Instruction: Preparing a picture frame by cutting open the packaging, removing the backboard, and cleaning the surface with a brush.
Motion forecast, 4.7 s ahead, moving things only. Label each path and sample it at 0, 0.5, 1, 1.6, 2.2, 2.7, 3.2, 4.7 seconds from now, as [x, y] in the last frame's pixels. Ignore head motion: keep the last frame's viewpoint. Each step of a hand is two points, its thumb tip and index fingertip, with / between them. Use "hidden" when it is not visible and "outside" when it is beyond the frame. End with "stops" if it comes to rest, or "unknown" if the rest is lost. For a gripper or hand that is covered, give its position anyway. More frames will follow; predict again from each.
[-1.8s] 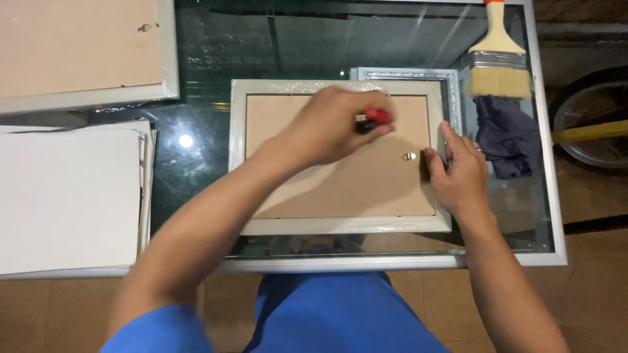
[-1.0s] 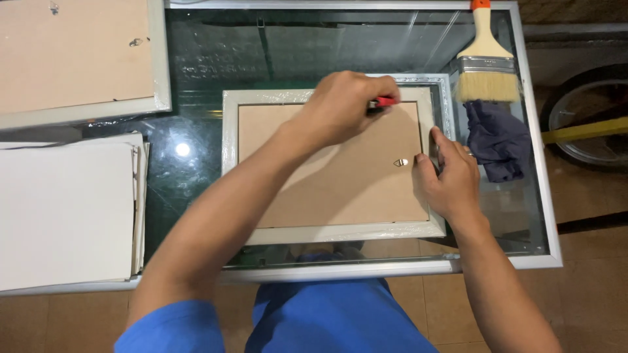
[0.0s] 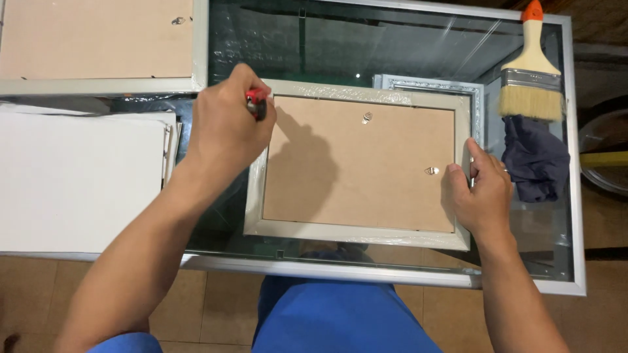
red utility knife: [256, 101] [240, 197] [355, 132] [441, 94] [438, 183] [440, 204] [291, 187] [344, 107]
left hand: [266, 100]/[258, 96] [256, 196]/[253, 198] [370, 139]/[368, 135] [449, 91]/[444, 90] [452, 188]/[450, 177] [447, 222]/[454, 211] [295, 200]/[304, 192] [350, 112]/[359, 103]
right hand: [456, 169]/[469, 145] [456, 171]/[470, 145] [460, 167]/[473, 143] [472, 166]/[475, 144] [474, 164]/[470, 140] [468, 166]/[469, 141] [469, 164]/[467, 141] [460, 171]/[474, 147]

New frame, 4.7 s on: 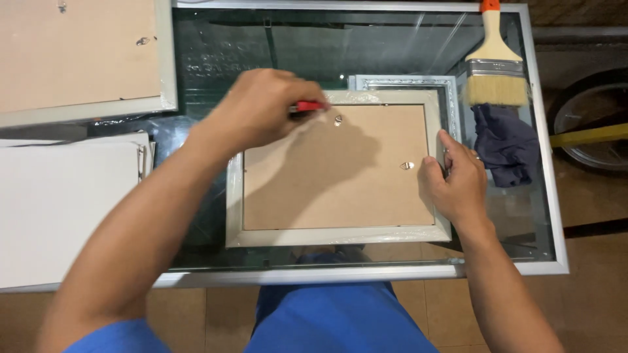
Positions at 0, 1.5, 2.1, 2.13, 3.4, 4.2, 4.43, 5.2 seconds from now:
red utility knife: [307, 107] [402, 138] [414, 187] [412, 186] [223, 108] [223, 210] [224, 236] [418, 105]
left hand: [314, 112]/[321, 103] [416, 143]/[414, 133] [419, 202]/[421, 187] [416, 200]/[420, 187] [242, 104]/[232, 101] [234, 197]/[234, 193] [229, 234]/[230, 224] [419, 114]/[431, 107]
right hand: [431, 161]/[442, 137] [439, 152]/[435, 128] [439, 151]/[437, 127] [439, 151]/[437, 128] [442, 156]/[440, 136] [439, 153]/[440, 133] [439, 154]/[440, 133] [430, 156]/[440, 135]

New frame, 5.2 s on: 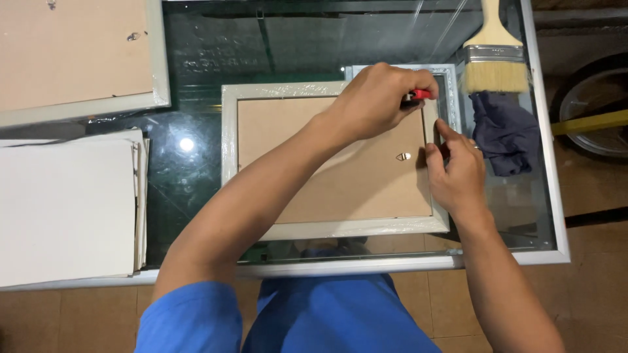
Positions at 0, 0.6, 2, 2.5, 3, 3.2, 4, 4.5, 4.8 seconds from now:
red utility knife: [417, 96] [251, 101] [405, 177] [318, 171] [171, 172] [172, 171] [172, 166] stops
left hand: [419, 105]/[431, 97] [269, 112]/[281, 97] [413, 183]/[409, 168] [339, 160]/[333, 150] [192, 153]/[161, 134] [215, 127]/[198, 107] [286, 102]/[284, 97] [246, 163]/[246, 156] [242, 163]/[237, 157]
right hand: [430, 148]/[440, 126] [433, 150]/[439, 128] [443, 145]/[434, 123] [443, 145]/[436, 122] [437, 147]/[435, 124] [430, 146]/[436, 124] [383, 95]/[388, 92] [432, 157]/[441, 155] [429, 157]/[438, 153]

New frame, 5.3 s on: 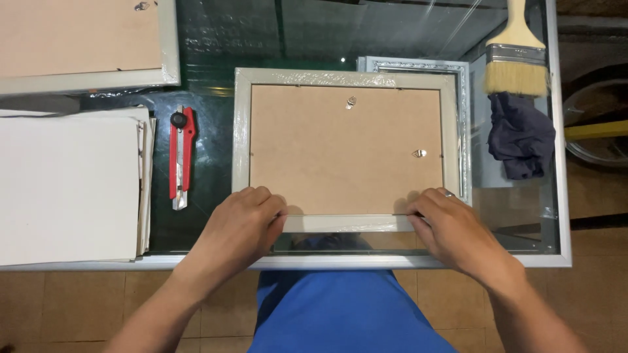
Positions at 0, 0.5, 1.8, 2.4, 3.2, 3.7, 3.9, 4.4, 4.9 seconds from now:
left hand: [283, 216]/[278, 217] [250, 174]/[249, 176] [295, 79]/[291, 82] [251, 148]/[245, 155] [263, 197]/[264, 198] [279, 209]/[276, 212] [278, 218]/[278, 218] [246, 160]/[242, 166] [291, 89]/[288, 87]
right hand: [412, 218]/[410, 216] [434, 185]/[438, 184] [407, 92]/[408, 86] [454, 155]/[461, 161] [423, 201]/[418, 198] [410, 215]/[410, 218] [412, 222]/[407, 216] [444, 160]/[451, 165] [408, 97]/[410, 91]

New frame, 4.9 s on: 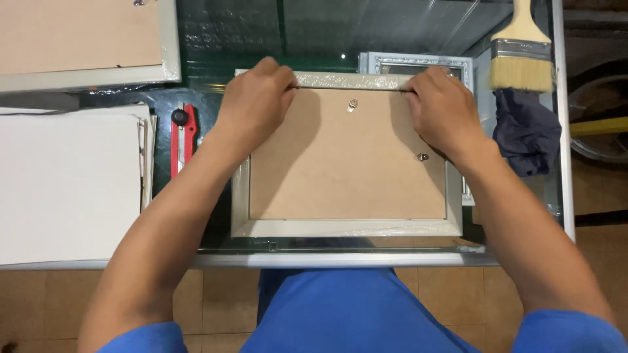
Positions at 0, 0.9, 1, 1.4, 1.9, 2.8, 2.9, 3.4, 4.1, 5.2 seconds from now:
brown backboard with hangers: [347, 154] [347, 154] [347, 154] [342, 160] [343, 159] [350, 157] [353, 158] [373, 8] [345, 20] [345, 20]
left hand: [292, 88]/[288, 86] [257, 143]/[244, 113] [258, 167]/[233, 130] [267, 172]/[240, 133] [274, 171]/[238, 131] [270, 168]/[237, 131] [266, 168]/[234, 132] [269, 175]/[234, 136] [269, 175]/[236, 136] [259, 168]/[246, 138]
right hand: [411, 95]/[412, 89] [436, 165]/[437, 162] [419, 170]/[430, 168] [417, 161]/[428, 161] [419, 160]/[431, 157] [429, 159]/[434, 126] [435, 165]/[440, 129] outside [406, 108]/[402, 86] [404, 91]/[404, 54]

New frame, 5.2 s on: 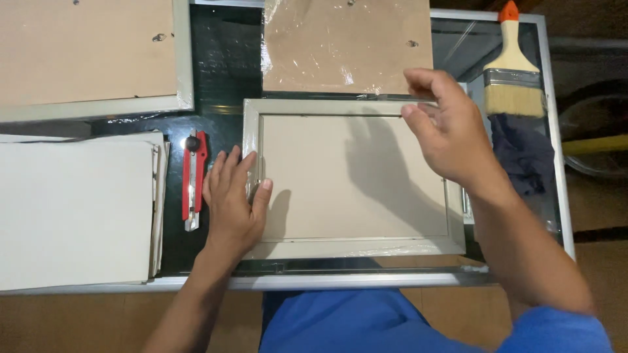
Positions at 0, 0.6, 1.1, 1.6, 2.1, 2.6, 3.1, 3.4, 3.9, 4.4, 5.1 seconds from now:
off-white paper insert: [353, 176] [351, 174] [352, 172] [354, 171] [355, 171] [554, 184] [431, 316] hidden hidden hidden hidden
left hand: [267, 184]/[255, 155] [267, 131]/[259, 105] [257, 126]/[252, 103] [255, 125]/[253, 105] [276, 148]/[260, 108] [265, 151]/[265, 115] [268, 153]/[272, 125] [270, 147]/[273, 119] [264, 147]/[268, 115] [254, 128]/[246, 103] [270, 109]/[268, 87]
right hand: [408, 110]/[407, 76] [451, 102]/[436, 94] [439, 114]/[434, 100] [438, 117]/[430, 101] [460, 114]/[454, 96] [482, 303]/[479, 306] [437, 340]/outside [413, 263]/[406, 260] [501, 294]/[495, 278] [615, 217]/[625, 213] [424, 107]/[428, 85]

